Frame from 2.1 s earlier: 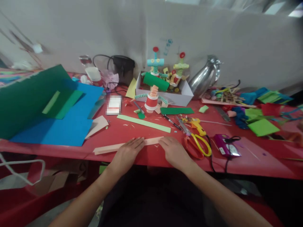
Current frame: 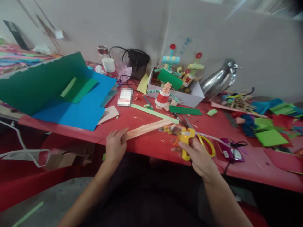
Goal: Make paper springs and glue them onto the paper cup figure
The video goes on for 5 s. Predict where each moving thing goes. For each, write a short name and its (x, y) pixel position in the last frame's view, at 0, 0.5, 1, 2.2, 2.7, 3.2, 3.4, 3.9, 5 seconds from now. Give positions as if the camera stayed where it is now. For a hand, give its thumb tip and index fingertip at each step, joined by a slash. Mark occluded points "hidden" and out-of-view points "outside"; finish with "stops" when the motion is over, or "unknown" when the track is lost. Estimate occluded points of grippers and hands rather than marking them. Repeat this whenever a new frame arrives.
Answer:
peach paper strip: (141, 130) (151, 129) (151, 131) (150, 131) (149, 131) (153, 132) (153, 133) stops
yellow hot glue gun: (185, 136) (168, 137) (165, 139) (138, 146) (183, 133) (208, 121) (208, 125) stops
left hand: (125, 134)/(128, 129) (129, 136)/(134, 133) (130, 136)/(133, 133) (120, 135)/(126, 137) (120, 136)/(126, 137) (128, 144)/(131, 140) (128, 144)/(132, 141) (128, 146)/(138, 139) (140, 146)/(142, 139)
right hand: (180, 141)/(181, 137) (167, 142)/(170, 136) (164, 144)/(167, 137) (142, 151)/(144, 144) (180, 137)/(183, 133) (207, 123)/(207, 124) (181, 127)/(177, 125) (156, 140)/(149, 137) (164, 139)/(160, 135)

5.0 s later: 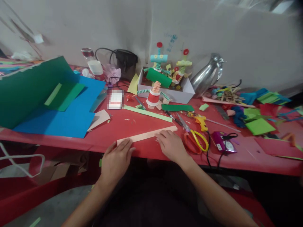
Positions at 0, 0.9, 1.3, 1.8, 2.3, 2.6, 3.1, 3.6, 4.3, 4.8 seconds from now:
peach paper strip: (147, 136) (141, 132) (141, 132) (141, 133) (140, 133) (141, 133) (143, 133) (142, 134) (146, 133) (146, 133)
yellow hot glue gun: (201, 122) (204, 112) (200, 124) (189, 132) (180, 133) (176, 132) (149, 141) (128, 142) (135, 141) (166, 131)
left hand: (134, 150)/(136, 142) (146, 133)/(152, 127) (152, 136)/(157, 133) (156, 135)/(160, 129) (154, 137)/(159, 130) (146, 140)/(155, 135) (119, 142)/(124, 140) (103, 147)/(111, 142) (107, 156)/(118, 147) (108, 156)/(119, 147)
right hand: (157, 139)/(154, 136) (200, 117)/(199, 114) (194, 129)/(195, 127) (186, 138)/(190, 134) (180, 137)/(184, 133) (175, 138)/(179, 134) (151, 146)/(155, 141) (129, 149)/(134, 144) (137, 147)/(141, 143) (165, 137)/(169, 133)

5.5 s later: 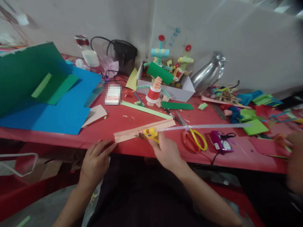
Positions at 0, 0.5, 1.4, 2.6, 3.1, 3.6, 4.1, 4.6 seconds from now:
yellow hot glue gun: (150, 134) (162, 127) (195, 114) (200, 121) stops
left hand: (106, 153)/(116, 144) (106, 152)/(116, 143) (116, 147)/(117, 142) (154, 143)/(149, 134) (135, 138)/(134, 134) (127, 131)/(125, 132) (127, 132)/(129, 134) (116, 132)/(115, 134)
right hand: (153, 138)/(157, 133) (161, 133)/(165, 128) (192, 114)/(192, 111) (155, 131)/(153, 133) (164, 133)/(160, 130) (173, 126)/(171, 127) (152, 132)/(151, 135) (164, 130)/(162, 132)

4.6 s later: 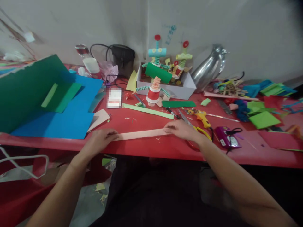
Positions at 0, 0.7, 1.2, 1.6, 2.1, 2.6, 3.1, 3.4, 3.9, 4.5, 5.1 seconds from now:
peach paper strip: (141, 134) (127, 138) (128, 126) (110, 127) (121, 138) (128, 149) (135, 131) (100, 113) (127, 168) (127, 172) (133, 170)
yellow hot glue gun: (203, 118) (203, 118) (203, 118) (203, 118) (203, 118) (203, 118) (203, 118) (203, 118) (201, 116) (208, 112) (156, 123)
left hand: (119, 135)/(119, 136) (136, 134)/(136, 137) (130, 124)/(126, 125) (104, 144)/(104, 142) (128, 144)/(126, 140) (105, 125)/(103, 122) (149, 147)/(150, 145) (132, 133)/(130, 131) (137, 135)/(140, 134) (138, 148)/(146, 139) (138, 147)/(146, 140)
right hand: (165, 129)/(164, 132) (171, 113)/(169, 116) (142, 140)/(139, 140) (157, 132)/(152, 128) (133, 162)/(133, 163) (149, 169)/(147, 170) (147, 152)/(148, 153) (151, 150)/(151, 153) (200, 119)/(201, 120) (204, 116)/(202, 116) (157, 128)/(160, 123)

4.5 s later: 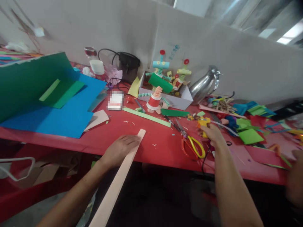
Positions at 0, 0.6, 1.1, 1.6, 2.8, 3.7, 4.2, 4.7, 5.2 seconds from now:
peach paper strip: (121, 177) (127, 174) (127, 175) (127, 174) (112, 170) (101, 120) (90, 132) (102, 132) (120, 130)
yellow hot glue gun: (204, 124) (156, 129) (157, 128) (158, 127) (200, 122) (199, 128) stops
long light green paper strip: (147, 117) (147, 117) (147, 117) (147, 117) (147, 117) (144, 116) (147, 94) (161, 104) (176, 113)
left hand: (135, 152)/(144, 144) (135, 151)/(144, 145) (136, 152)/(143, 145) (135, 151)/(143, 144) (133, 144)/(138, 145) (115, 130)/(119, 119) (121, 131)/(122, 133) (135, 137)/(137, 137) (152, 138)/(152, 139)
right hand: (199, 127)/(198, 127) (156, 134)/(159, 130) (156, 133)/(159, 128) (157, 132)/(160, 125) (197, 124)/(198, 128) (165, 122)/(161, 122) (148, 133)/(151, 132) (153, 130)/(156, 132) (171, 134)/(173, 138)

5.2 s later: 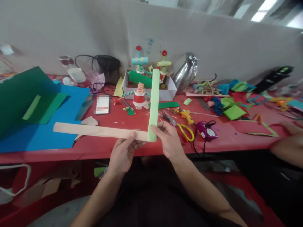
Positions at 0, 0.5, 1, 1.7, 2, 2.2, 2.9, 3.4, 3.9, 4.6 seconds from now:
peach paper strip: (104, 132) (111, 135) (124, 133) (114, 135) (120, 130) (122, 122) (116, 109) (104, 96) (189, 169) (183, 138)
long light green paper strip: (154, 105) (164, 105) (168, 109) (162, 114) (167, 112) (169, 117) (165, 120) (156, 123) (154, 122) (116, 95)
left hand: (137, 133)/(138, 134) (156, 141)/(152, 135) (158, 143)/(156, 138) (155, 140)/(152, 139) (156, 140)/(153, 136) (156, 140)/(154, 138) (145, 139)/(145, 136) (139, 141)/(140, 136) (138, 149)/(143, 138) (123, 127)/(121, 124)
right hand: (152, 126)/(156, 129) (159, 128)/(162, 133) (163, 141)/(164, 140) (156, 141)/(157, 142) (157, 139)/(156, 141) (157, 137)/(157, 139) (146, 136)/(146, 135) (142, 135)/(143, 136) (143, 134)/(145, 139) (129, 130)/(121, 118)

